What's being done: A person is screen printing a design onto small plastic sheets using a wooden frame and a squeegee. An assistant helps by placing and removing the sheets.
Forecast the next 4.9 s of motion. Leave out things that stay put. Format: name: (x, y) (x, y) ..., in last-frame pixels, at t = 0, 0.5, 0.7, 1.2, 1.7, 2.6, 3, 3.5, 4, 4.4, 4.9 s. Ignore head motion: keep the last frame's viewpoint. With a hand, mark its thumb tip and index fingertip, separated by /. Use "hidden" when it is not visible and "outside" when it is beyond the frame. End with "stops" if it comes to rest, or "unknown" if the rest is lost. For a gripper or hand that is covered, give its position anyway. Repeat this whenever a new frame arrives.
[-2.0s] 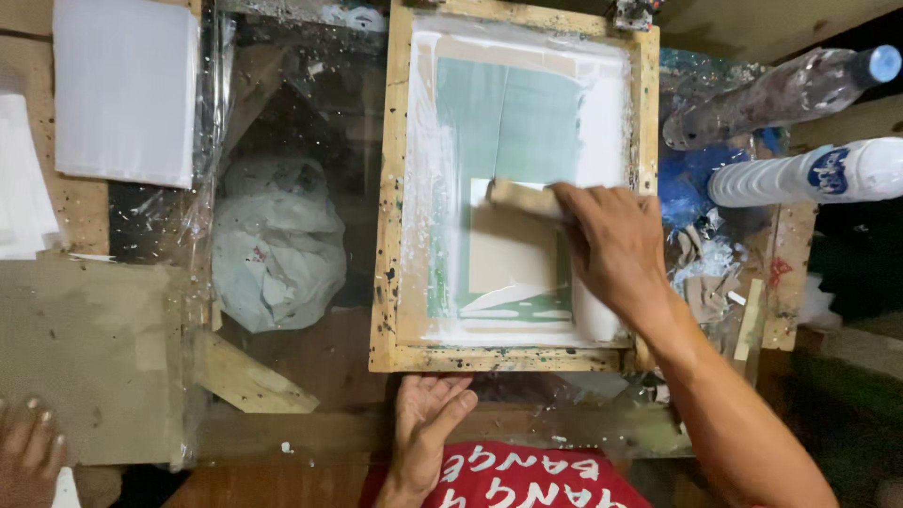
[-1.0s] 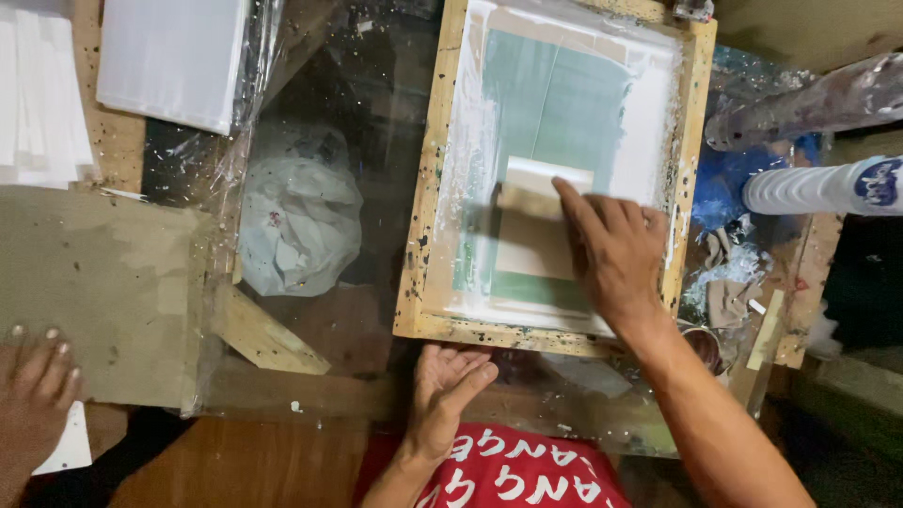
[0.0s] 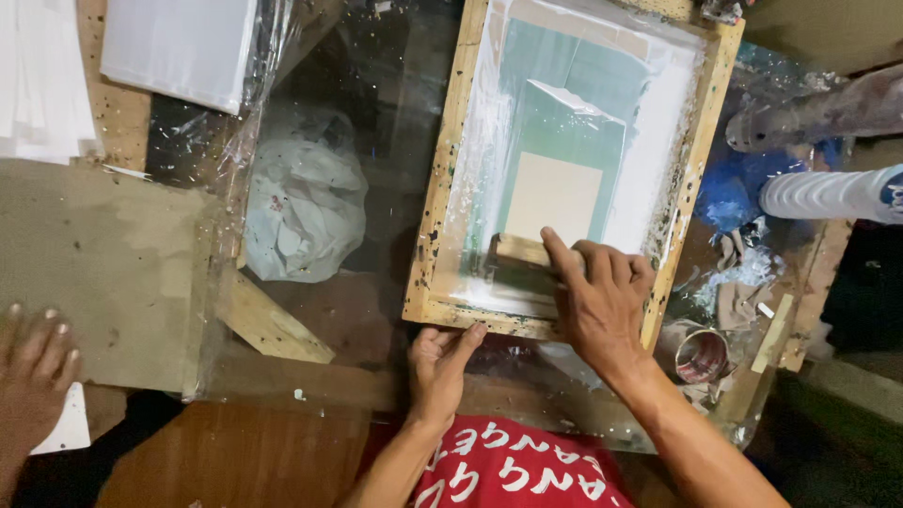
wooden squeegee: (543, 255) (571, 116) (551, 239) (551, 195) (549, 221) (545, 254) (566, 140) (648, 260) (875, 154) outside outside
wooden screen printing frame: (571, 158) (570, 160) (569, 158) (573, 164) (569, 160) (572, 156) (572, 159) (606, 165) (706, 108) (843, 29) (883, 37)
left hand: (480, 337)/(463, 340) (480, 336)/(471, 337) (481, 335)/(472, 342) (488, 335)/(477, 331) (489, 335)/(477, 339) (490, 331)/(475, 335) (488, 332)/(473, 343) (509, 379)/(479, 358) (528, 145)/(501, 165) (512, 144)/(509, 163) (484, 121)/(490, 130)
right hand: (571, 284)/(552, 241) (580, 160)/(591, 93) (570, 274)/(562, 222) (565, 230)/(561, 178) (565, 248)/(558, 203) (561, 289)/(549, 241) (578, 182)/(576, 123) (671, 286)/(688, 246) unknown

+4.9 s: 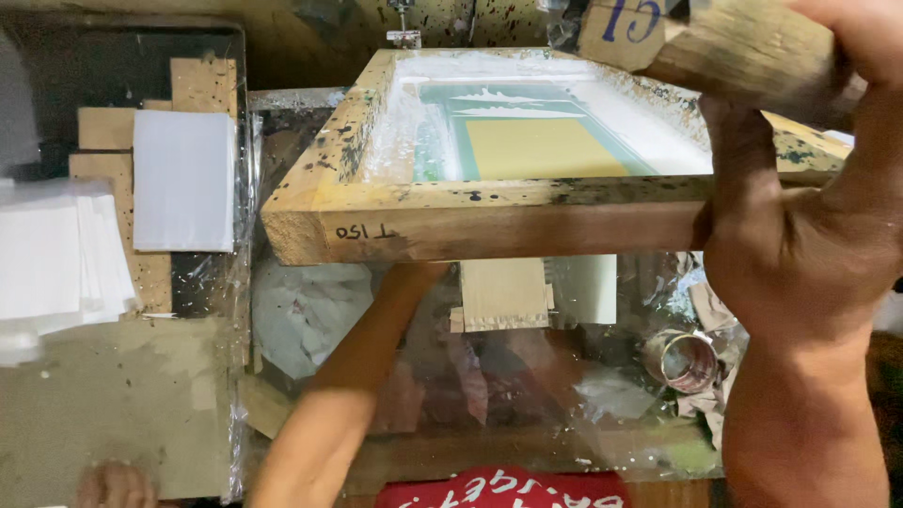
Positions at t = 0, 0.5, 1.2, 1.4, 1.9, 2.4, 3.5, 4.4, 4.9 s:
wooden squeegee: (727, 49) (723, 63) (659, 88) (671, 91) (711, 100) (678, 135) (485, 140) (502, 361) (484, 168)
wooden screen printing frame: (543, 138) (542, 146) (524, 162) (527, 168) (538, 188) (571, 205) (513, 224) (502, 222) (505, 223)
plastic sheet with white print: (502, 282) (504, 286) (296, 472) outside outside outside hidden hidden hidden
left hand: (432, 206)/(438, 212) (456, 220)/(461, 212) (271, 343)/(275, 339) (197, 384)/(200, 377) (217, 350)/(246, 355) (314, 367)/(308, 316) (484, 418)/(457, 410) (481, 415)/(452, 423) (476, 406)/(457, 416)
right hand: (739, 92)/(792, 26) (740, 100)/(787, 44) (715, 174)/(726, 132) unknown

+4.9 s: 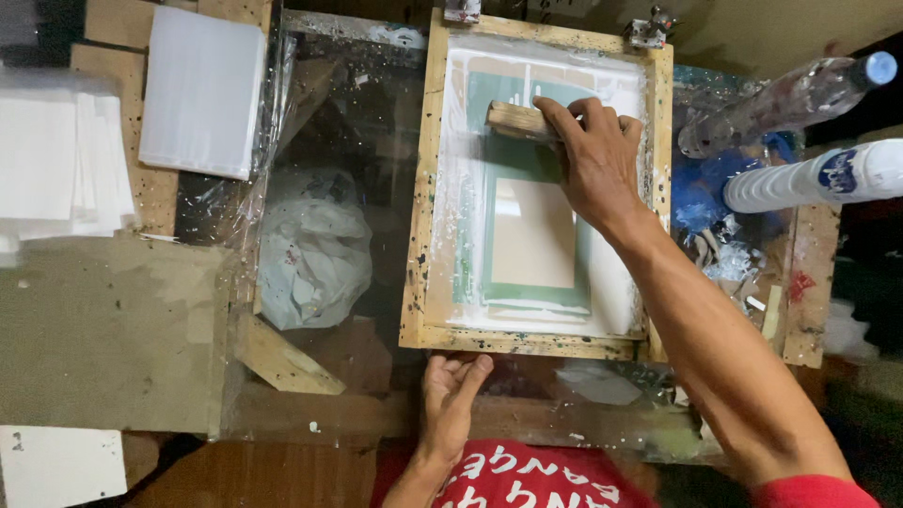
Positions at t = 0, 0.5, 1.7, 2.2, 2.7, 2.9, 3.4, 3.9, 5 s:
wooden squeegee: (533, 123) (517, 282) (522, 266) (524, 150) (700, 203) (820, 55) outside outside (633, 266)
wooden screen printing frame: (539, 186) (536, 187) (534, 186) (535, 186) (587, 149) (618, 119) (682, 89) (686, 81) (576, 166)
plastic sheet with white print: hidden hidden hidden hidden hidden (531, 255) (531, 255) (524, 256) (276, 311)
left hand: (485, 368)/(464, 376) (478, 354)/(468, 365) (482, 354)/(466, 368) (482, 359)/(462, 372) (511, 336)/(514, 329) (485, 229)/(481, 226) (460, 157)/(448, 142) (440, 184)/(449, 171) (448, 382)/(396, 372)
right hand: (557, 153)/(543, 113) (547, 302)/(519, 264) (550, 279)/(523, 250) (546, 184)/(530, 132) (744, 231)/(763, 185) (853, 96)/(901, 53) outside outside (657, 285)/(674, 256)

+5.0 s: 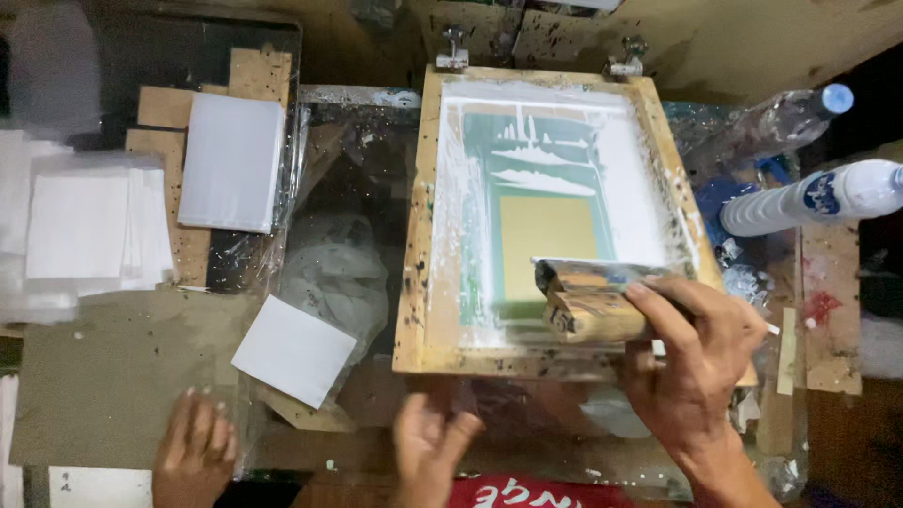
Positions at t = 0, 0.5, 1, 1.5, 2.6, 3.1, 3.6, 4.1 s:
wooden squeegee: (610, 301) (529, 127) (528, 245) (526, 356) (516, 320) (512, 221) (519, 310) (520, 240)
wooden screen printing frame: (550, 212) (540, 229) (537, 229) (531, 223) (532, 225) (533, 225) (529, 224) (537, 225)
left hand: (454, 418)/(407, 409) (490, 416)/(462, 409) (490, 416)/(465, 409) (491, 412)/(458, 416) (478, 388)/(468, 386) (479, 390)/(469, 381) (478, 387)/(468, 382) (482, 391)/(472, 391)
right hand: (635, 318)/(643, 290) (561, 154)/(546, 128) (561, 257)/(536, 237) (535, 386)/(535, 339) (551, 337)/(517, 302) (537, 243)/(517, 204) (544, 329)/(524, 288) (543, 263)/(525, 224)

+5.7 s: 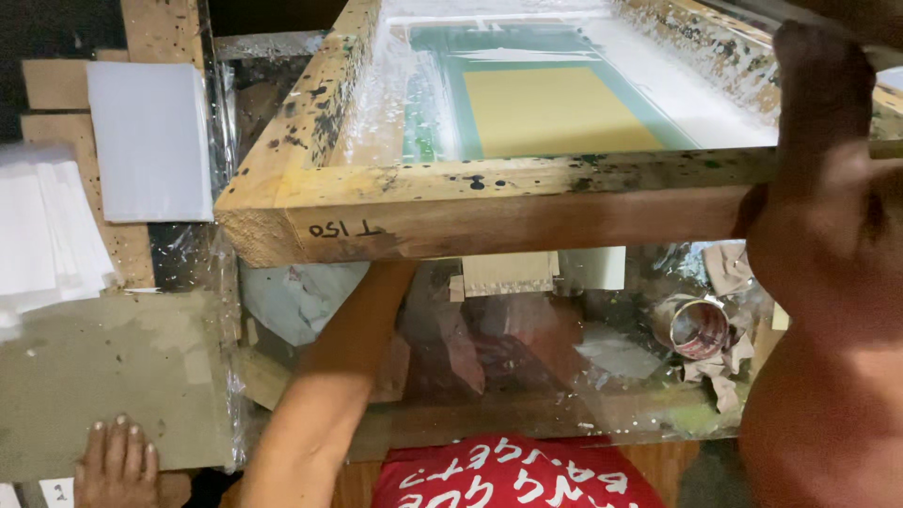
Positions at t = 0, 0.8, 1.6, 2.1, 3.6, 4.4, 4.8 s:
wooden squeegee: (847, 17) (882, 20) (786, 0) hidden (494, 50) (478, 38) (443, 54)
wooden screen printing frame: (557, 102) (577, 102) (576, 96) hidden (524, 182) stops
plastic sheet with white print: (508, 270) (514, 267) (289, 313) (298, 306) hidden hidden hidden
left hand: (388, 203)/(381, 199) (375, 221)/(349, 237) (201, 297)/(187, 283) (442, 230)/(447, 228) (465, 377)/(442, 353) stops
right hand: (807, 62)/(780, 110) (816, 50)/(856, 39) (796, 136)/(793, 77) unknown

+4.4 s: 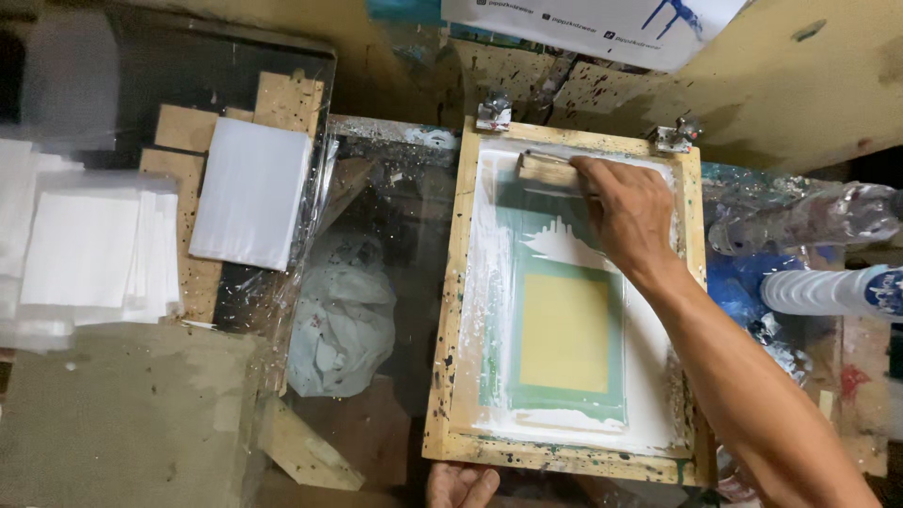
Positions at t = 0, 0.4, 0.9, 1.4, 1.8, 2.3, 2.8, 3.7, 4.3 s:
wooden squeegee: (559, 172) (525, 178) (518, 160) (598, 167) (588, 210) (612, 183) (566, 252) (549, 385) (556, 351)
left hand: (493, 481)/(462, 441) (493, 482)/(465, 445) (494, 482)/(469, 446) (493, 483)/(463, 445) (489, 484)/(465, 448) (488, 477)/(466, 450) (487, 476)/(470, 440) (490, 479)/(479, 447) (486, 463)/(480, 450)
right hand: (586, 195)/(576, 172) (547, 192)/(544, 178) (546, 175)/(535, 162) (633, 193)/(617, 167) (615, 231)/(610, 209) (634, 203)/(627, 183) (597, 280)/(583, 247) (576, 405)/(564, 377) (583, 368)/(569, 329)

